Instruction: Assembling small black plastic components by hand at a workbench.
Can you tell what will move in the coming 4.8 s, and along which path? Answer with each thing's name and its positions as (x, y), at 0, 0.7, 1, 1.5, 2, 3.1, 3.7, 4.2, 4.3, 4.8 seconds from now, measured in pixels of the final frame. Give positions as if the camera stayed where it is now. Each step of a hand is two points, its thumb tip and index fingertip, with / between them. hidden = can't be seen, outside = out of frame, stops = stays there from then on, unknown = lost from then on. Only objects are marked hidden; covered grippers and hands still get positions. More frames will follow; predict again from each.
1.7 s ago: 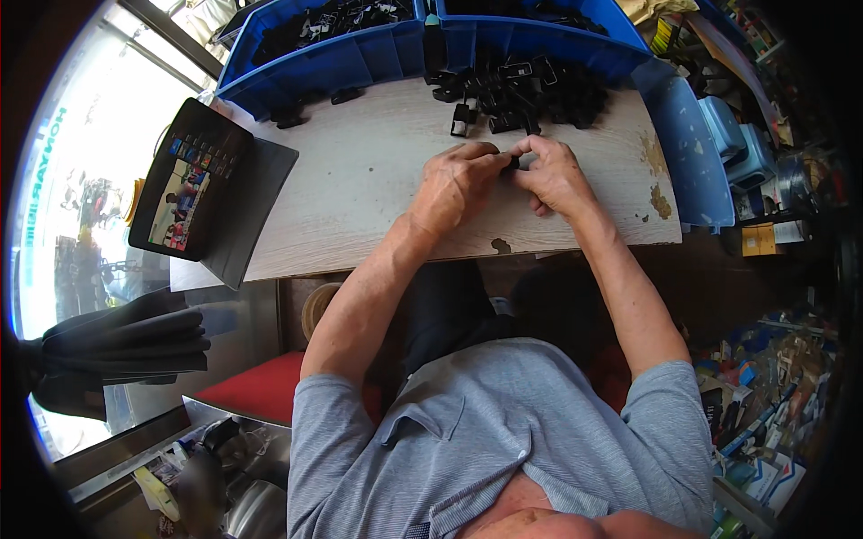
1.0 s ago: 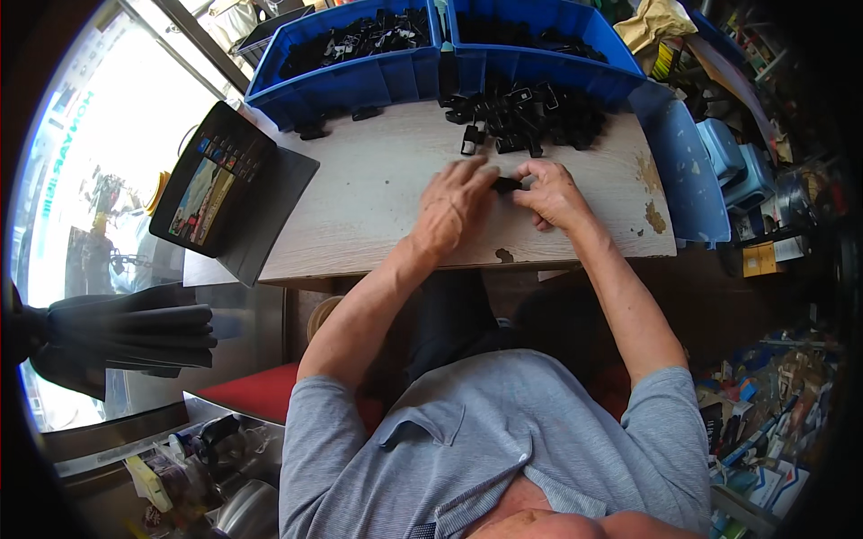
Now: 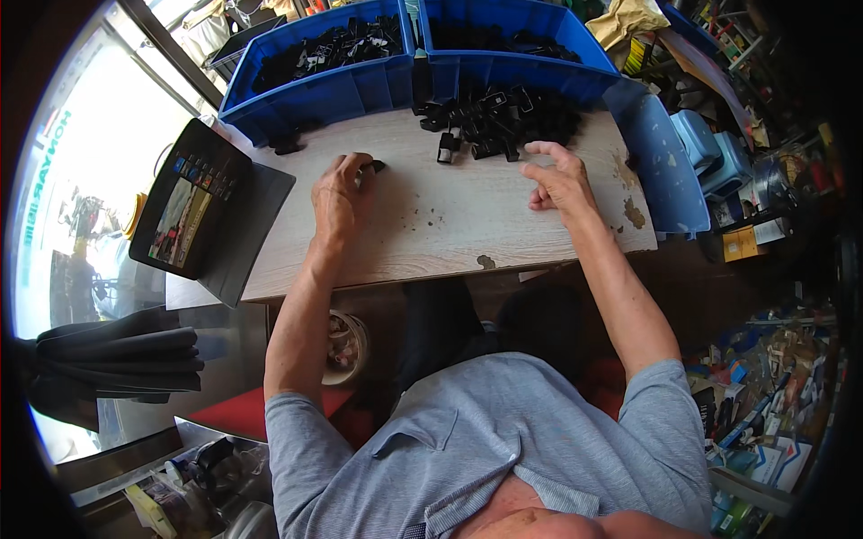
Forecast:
black plastic lever piece: (374, 166) (381, 168) (422, 179) (483, 183) (486, 184) hidden hidden hidden hidden hidden
black plastic clip housing: (511, 152) (478, 164) (483, 173) (500, 179) (495, 183) (483, 183) (490, 179) (489, 176) (490, 177) (495, 172)
left hand: (366, 169)/(366, 160) (378, 177)/(377, 161) (419, 190)/(416, 167) (471, 184)/(484, 169) (474, 187)/(491, 174) (471, 193)/(478, 166) (406, 146)/(402, 123) (316, 136)/(320, 127) (317, 139)/(323, 128) (344, 144)/(352, 127)
right hand: (523, 168)/(526, 149) (488, 165)/(494, 163) (486, 182)/(496, 170) (490, 191)/(489, 178) (493, 195)/(490, 181) (487, 196)/(488, 183) (492, 189)/(500, 179) (489, 186)/(499, 176) (490, 186)/(500, 176) (497, 178)/(504, 172)

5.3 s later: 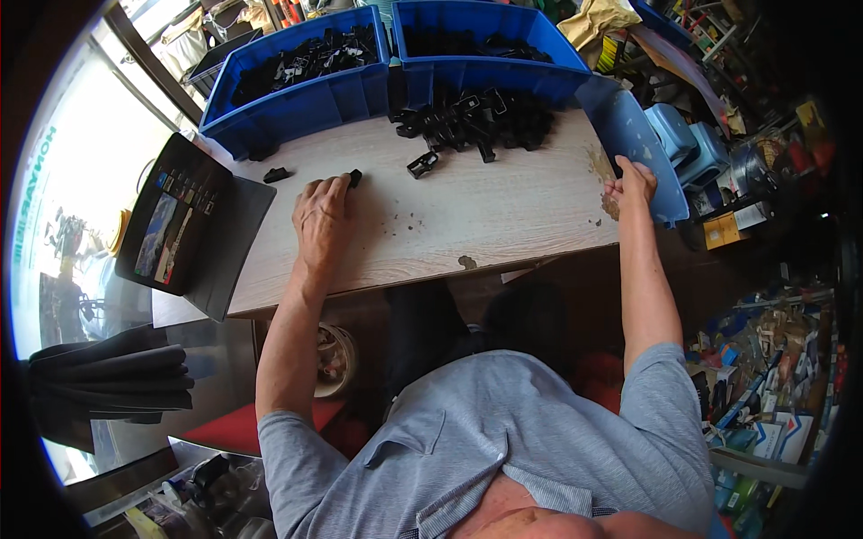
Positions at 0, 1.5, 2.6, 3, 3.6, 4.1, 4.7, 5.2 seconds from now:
black plastic lever piece: (353, 178) (379, 179) (426, 170) (425, 172) hidden hidden hidden hidden
black plastic clip housing: (423, 164) (417, 169) (427, 168) (425, 169) (430, 172) (446, 177) (597, 160) (597, 160)
black plastic lever piece: (278, 174) (278, 174) (278, 174) (278, 174) (278, 174) (281, 171) (317, 164) (324, 173)
left hand: (345, 193)/(345, 175) (373, 190)/(372, 172) (411, 177)/(429, 161) (409, 179)/(425, 162) (411, 194)/(427, 169) (278, 184)/(277, 165) (314, 159)/(308, 170) (314, 181)/(333, 160)
right hand: (612, 156)/(619, 161) (426, 176)/(432, 161) (438, 182)/(433, 166) (435, 183)/(428, 166) (432, 187)/(427, 171) (452, 185)/(459, 177) (543, 153)/(547, 156) (482, 151)/(488, 154)

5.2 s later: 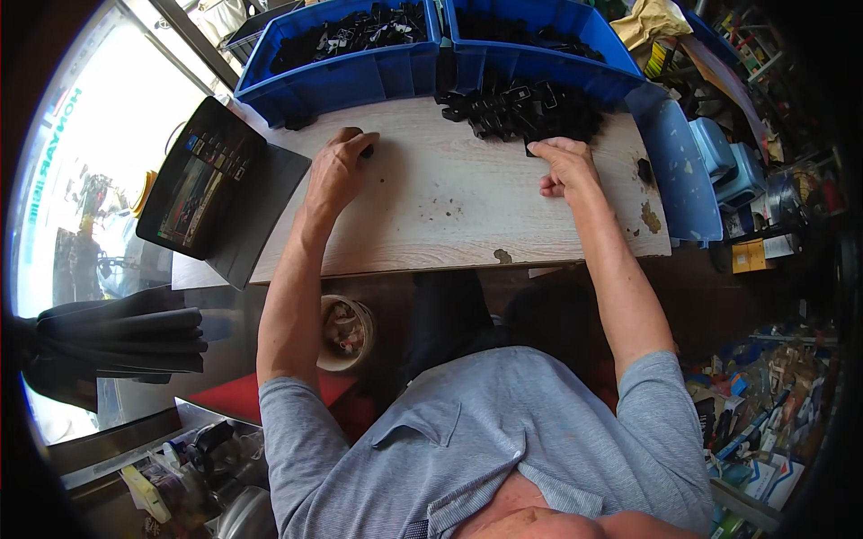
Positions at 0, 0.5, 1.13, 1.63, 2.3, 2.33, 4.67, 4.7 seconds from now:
black plastic lever piece: (367, 148) (392, 144) (489, 162) (488, 179) hidden hidden hidden hidden
black plastic clip housing: (531, 147) (550, 159) (500, 172) (493, 179) (492, 175) (491, 174) (528, 162) (527, 161)
left hand: (353, 154)/(374, 135) (386, 156)/(390, 134) (483, 167)/(485, 154) (470, 197)/(485, 173) (469, 199)/(486, 168) (469, 200)/(485, 169) (520, 154)/(514, 155) (517, 151)/(513, 156)
right hand: (529, 144)/(534, 148) (550, 165)/(554, 168) (490, 180)/(498, 185) (493, 191)/(495, 177) (494, 191)/(485, 166) (493, 191)/(484, 165) (529, 166)/(528, 159) (528, 166)/(527, 157)

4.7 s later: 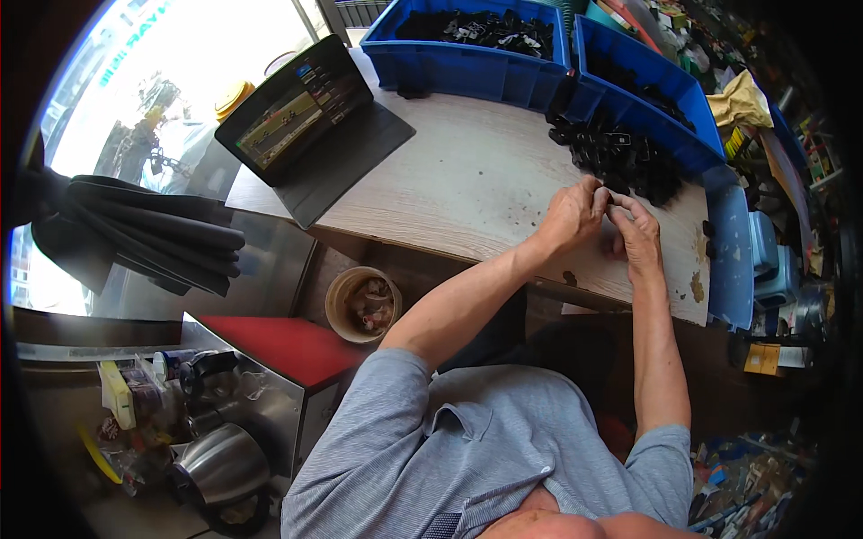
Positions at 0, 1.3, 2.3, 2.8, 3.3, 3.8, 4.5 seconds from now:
black plastic clip housing: (608, 201) (711, 247) stops
black plastic lever piece: (414, 93) (411, 94) (492, 138) (589, 202) (596, 202) (604, 211) hidden
left hand: (605, 189)/(598, 192) (429, 99)/(411, 91) (486, 146)/(486, 138) (568, 202)/(584, 190) (573, 201)/(592, 195) (581, 209)/(604, 205) (570, 220)/(604, 210)
right hand: (609, 206)/(608, 198) (599, 207)/(605, 205) (594, 207)/(602, 204) (586, 213)/(591, 204) (585, 212)/(592, 205) (588, 221)/(591, 210) (591, 225)/(592, 211)

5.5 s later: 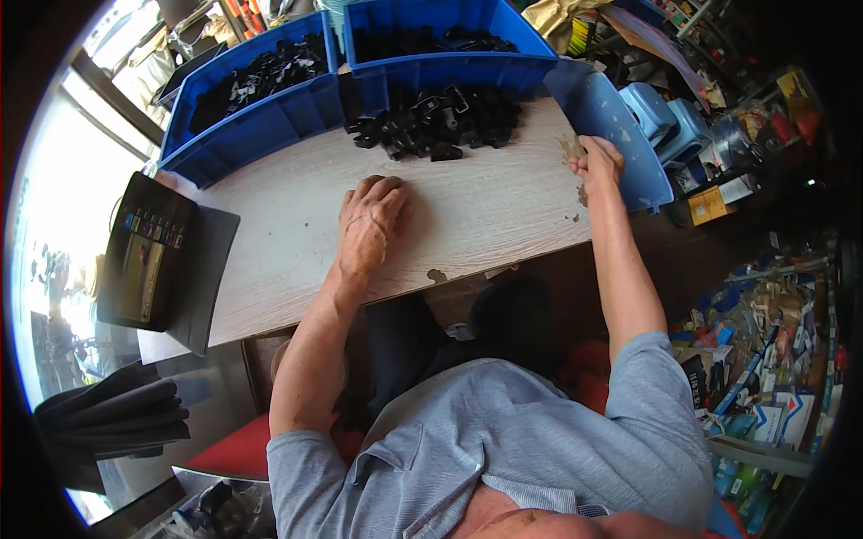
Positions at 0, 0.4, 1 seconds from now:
left hand: (405, 206)/(404, 191) (410, 208)/(412, 191) (287, 97)/(268, 71)
right hand: (580, 135)/(584, 137) (527, 153)/(528, 152) (364, 181)/(367, 176)

